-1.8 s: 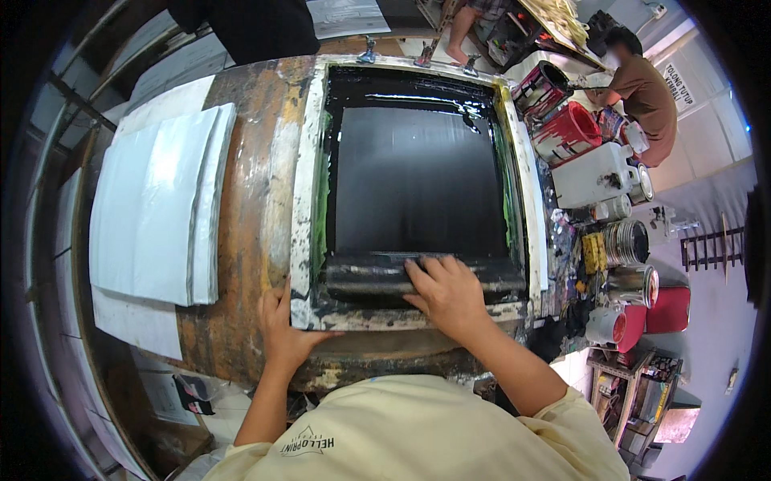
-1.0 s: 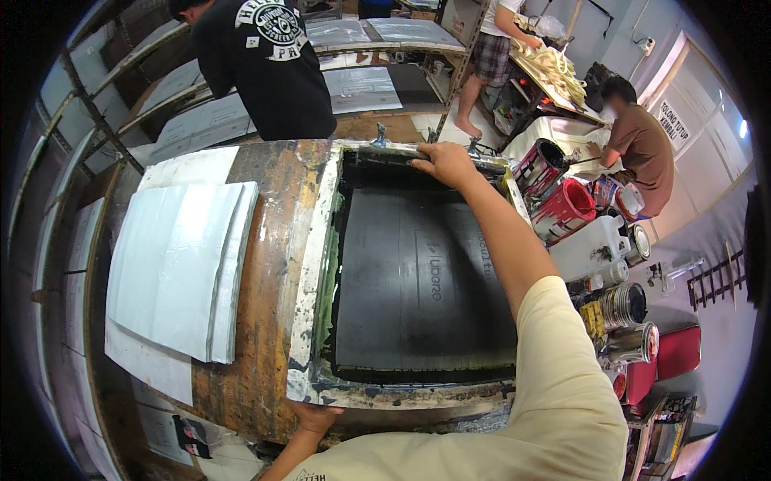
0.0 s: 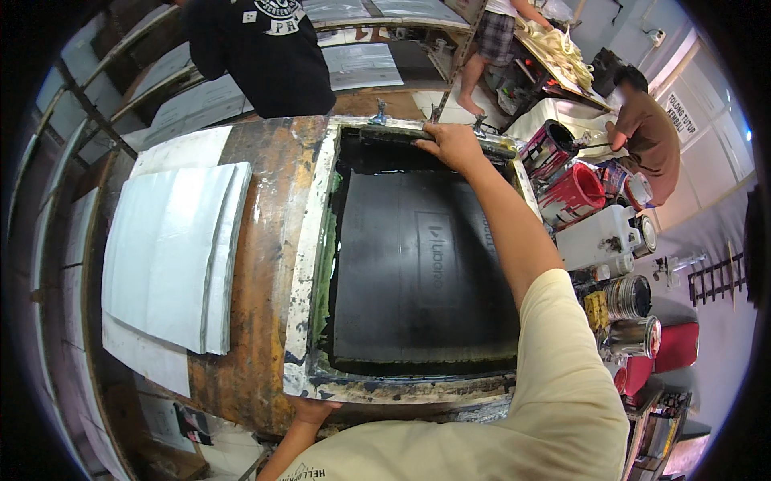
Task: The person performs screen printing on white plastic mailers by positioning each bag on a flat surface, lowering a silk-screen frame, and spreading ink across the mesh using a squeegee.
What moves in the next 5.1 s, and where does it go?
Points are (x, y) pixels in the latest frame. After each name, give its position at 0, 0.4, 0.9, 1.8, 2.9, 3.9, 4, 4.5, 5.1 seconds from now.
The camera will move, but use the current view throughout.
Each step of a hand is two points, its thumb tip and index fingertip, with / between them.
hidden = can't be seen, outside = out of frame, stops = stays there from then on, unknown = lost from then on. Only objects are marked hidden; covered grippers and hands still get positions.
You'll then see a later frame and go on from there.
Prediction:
black ink-covered squeegee: (434, 146) (429, 159) (435, 157) (442, 300) (540, 220) (533, 221) (538, 220) (447, 363) (425, 240)
wooden silk-screen frame: (419, 255) (422, 253) (421, 253) (427, 258) (479, 285) (425, 256) (430, 252) (428, 274) (420, 260)
white plastic mailer: hidden hidden hidden hidden (452, 377) (230, 286) (210, 276) (174, 195) (174, 195)
left hand: (345, 402)/(293, 358) (347, 400)/(294, 354) (344, 403)/(300, 354) (343, 387)/(299, 342) (384, 381)/(336, 343) (126, 266)/(121, 246) (120, 254)/(108, 233) (340, 381)/(302, 331) (338, 394)/(298, 348)
right hand: (416, 144)/(428, 135) (410, 165)/(423, 156) (417, 160)/(427, 148) (422, 310)/(437, 295) (517, 246)/(546, 174) (524, 228)/(560, 199) (522, 226)/(563, 175) (427, 373)/(440, 356) (405, 252)/(413, 235)

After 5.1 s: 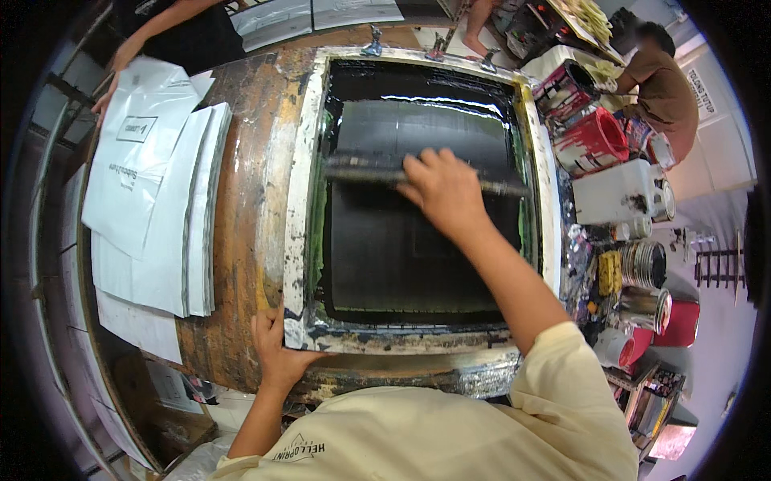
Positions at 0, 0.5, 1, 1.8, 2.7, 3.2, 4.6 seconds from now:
black ink-covered squeegee: (428, 176) (439, 102) (436, 318) (674, 168) outside (575, 116) (431, 113)
wooden silk-screen frame: (422, 198) (417, 194) (422, 215) (490, 287) (399, 98) (387, 171) (420, 190)
white plastic mailer: (429, 231) (429, 231) (429, 231) (429, 231) (330, 223) (204, 192) (116, 176)
left hand: (333, 350)/(288, 301) (339, 353)/(281, 295) (336, 334)/(285, 285) (383, 342)/(328, 292) (166, 255)/(157, 225) (106, 231)/(102, 208) (339, 354)/(284, 294)
right hand: (405, 190)/(413, 171) (407, 109)/(422, 99) (409, 321)/(427, 308) unknown

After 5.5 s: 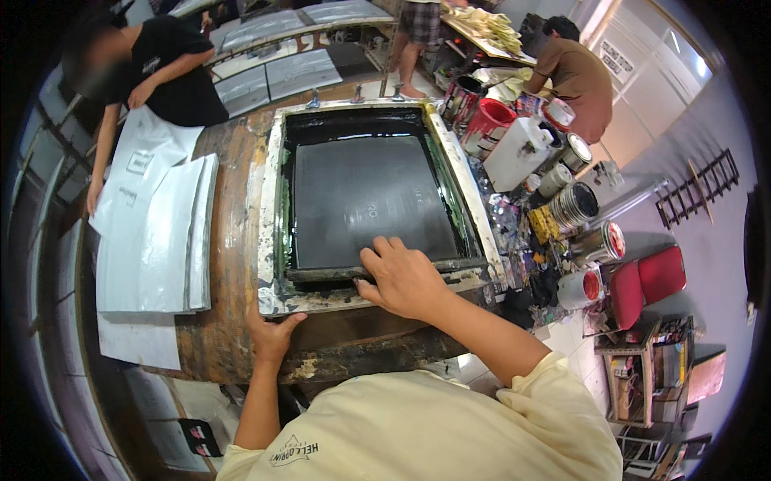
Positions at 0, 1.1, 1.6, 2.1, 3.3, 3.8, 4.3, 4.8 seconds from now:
black ink-covered squeegee: (385, 272) (363, 53) (369, 62) (371, 62) (388, 284) (362, 172) (364, 143) (384, 273)
wooden silk-screen frame: (367, 198) (331, 86) (337, 105) (326, 111) (357, 200) stops
white plastic mailer: (368, 218) (368, 218) (368, 218) (340, 217) (173, 219) stops
left hand: (303, 313)/(262, 284) (314, 294)/(304, 273) (348, 292)/(312, 263) (237, 253)/(226, 227) (315, 321)/(270, 283) (314, 337)/(272, 301) (318, 337)/(264, 292) (303, 311)/(262, 279)
right hand: (361, 284)/(373, 265) (330, 34)/(380, 54) (342, 48)/(380, 65) (348, 63)/(383, 59) (372, 303)/(378, 283) (348, 187)/(351, 172) (344, 152)/(355, 142) (361, 290)/(373, 268)

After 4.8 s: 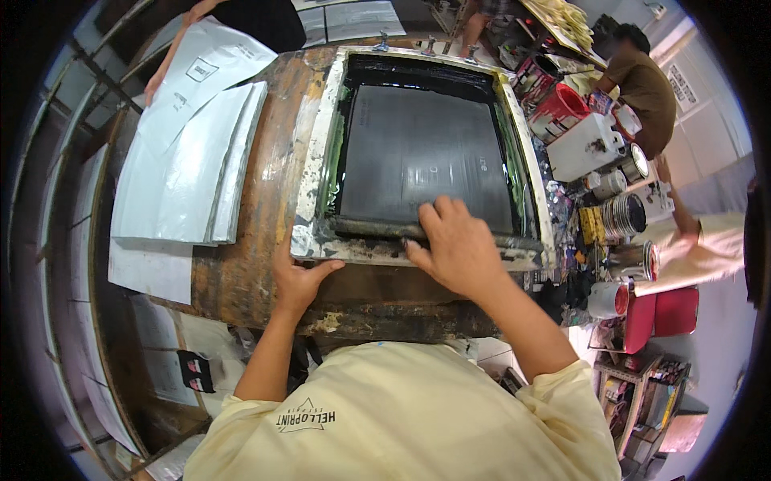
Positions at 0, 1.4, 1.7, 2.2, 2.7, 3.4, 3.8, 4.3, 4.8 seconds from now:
black ink-covered squeegee: (438, 236) (479, 13) (483, 36) (494, 114) (427, 241) (433, 84) (431, 169) (472, 195) (496, 53)
wooden silk-screen frame: (424, 156) (421, 46) (418, 70) (441, 102) (416, 153) (422, 151) (424, 152) (462, 140) (471, 90)
white plastic mailer: hidden (401, 170) (303, 186) (215, 171) stops
left hand: (340, 259)/(300, 218) (271, 195)/(260, 170) (172, 191)/(168, 167) (288, 191)/(251, 119) (343, 280)/(308, 226) (345, 291)/(296, 232) (340, 278)/(298, 228) (306, 216)/(269, 184) (381, 274)/(335, 230)
right hand: (410, 248)/(428, 228) (469, 5)/(493, 8) (472, 30)/(500, 29) (452, 117)/(484, 61) (411, 262)/(412, 234) (410, 87)/(419, 80) (405, 178)/(418, 165) (413, 208)/(441, 191) (444, 43)/(482, 44)

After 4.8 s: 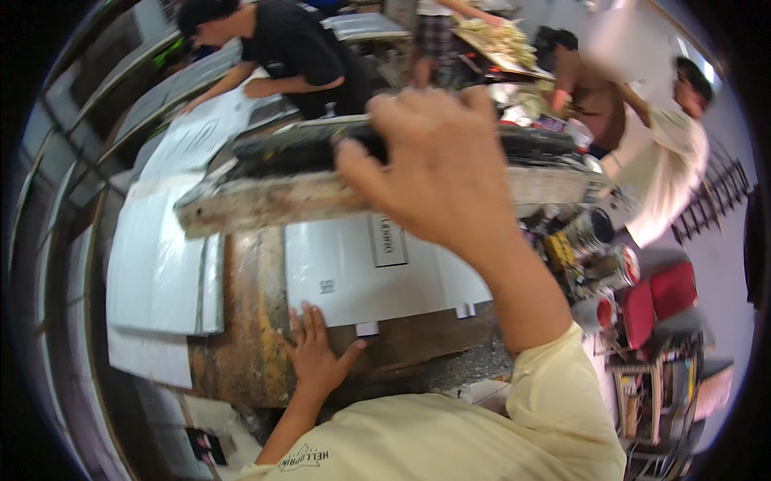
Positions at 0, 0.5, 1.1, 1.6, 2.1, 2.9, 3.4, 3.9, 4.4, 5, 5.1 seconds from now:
black ink-covered squeegee: (404, 142) (369, 98) (382, 107) (410, 129) (420, 135) (402, 145) (404, 217) (408, 299) (386, 264) (375, 168) (376, 173)
wooden silk-screen frame: (385, 186) (340, 150) (348, 153) (403, 175) (432, 175) (378, 165) (401, 201) (386, 232) (376, 228) stops
white plastic mailer: (383, 265) (383, 265) (331, 248) (237, 271) (222, 273) (177, 279) stops
left hand: (360, 344)/(311, 310) (363, 338)/(314, 311) (291, 290)/(274, 266) (136, 286)/(134, 257) unknown
right hand: (352, 148)/(391, 133) (352, 106)/(389, 85) (352, 113)/(392, 100) (332, 145)/(383, 131) (340, 159)/(386, 144) (340, 153)/(382, 139) (320, 240)/(354, 177) (391, 316)/(394, 294) (376, 285)/(369, 258) (356, 177)/(365, 167) (357, 182)/(366, 171)

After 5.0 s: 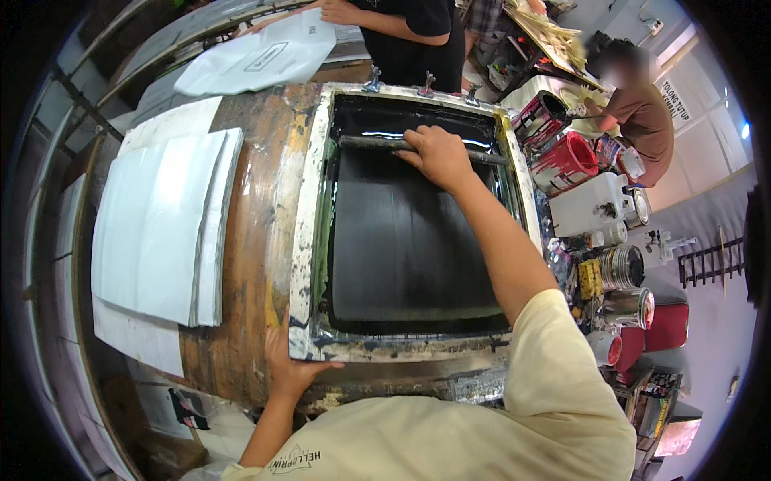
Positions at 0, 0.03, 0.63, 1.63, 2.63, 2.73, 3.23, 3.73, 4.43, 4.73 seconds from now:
black ink-covered squeegee: (423, 149) (423, 155) (448, 318) (548, 110) (546, 154) (519, 140) (551, 142) (543, 183) (427, 327) (421, 252)
wooden silk-screen frame: (416, 219) (416, 218) (433, 236) (481, 168) (443, 194) (414, 175) (529, 201) (527, 237) (417, 220) (413, 217)
white plastic mailer: hidden hidden hidden (457, 299) (226, 229) (204, 235) (197, 323) stops
left hand: (345, 366)/(289, 308) (345, 366)/(289, 308) (332, 338)/(284, 291) (381, 321)/(350, 283) (127, 234)/(122, 208) (106, 245)/(101, 220) (431, 358)/(424, 292) (260, 292)/(205, 215) (341, 347)/(300, 298) (336, 361)/(299, 324)
right hand: (399, 155)/(411, 144) (399, 162)/(411, 150) (416, 333)/(433, 311) (531, 106)/(554, 89) (520, 167)/(574, 123) (514, 165)/(554, 118) (403, 161)/(492, 135) (421, 223)/(502, 146) (409, 343)/(414, 319) (408, 270)/(407, 242)

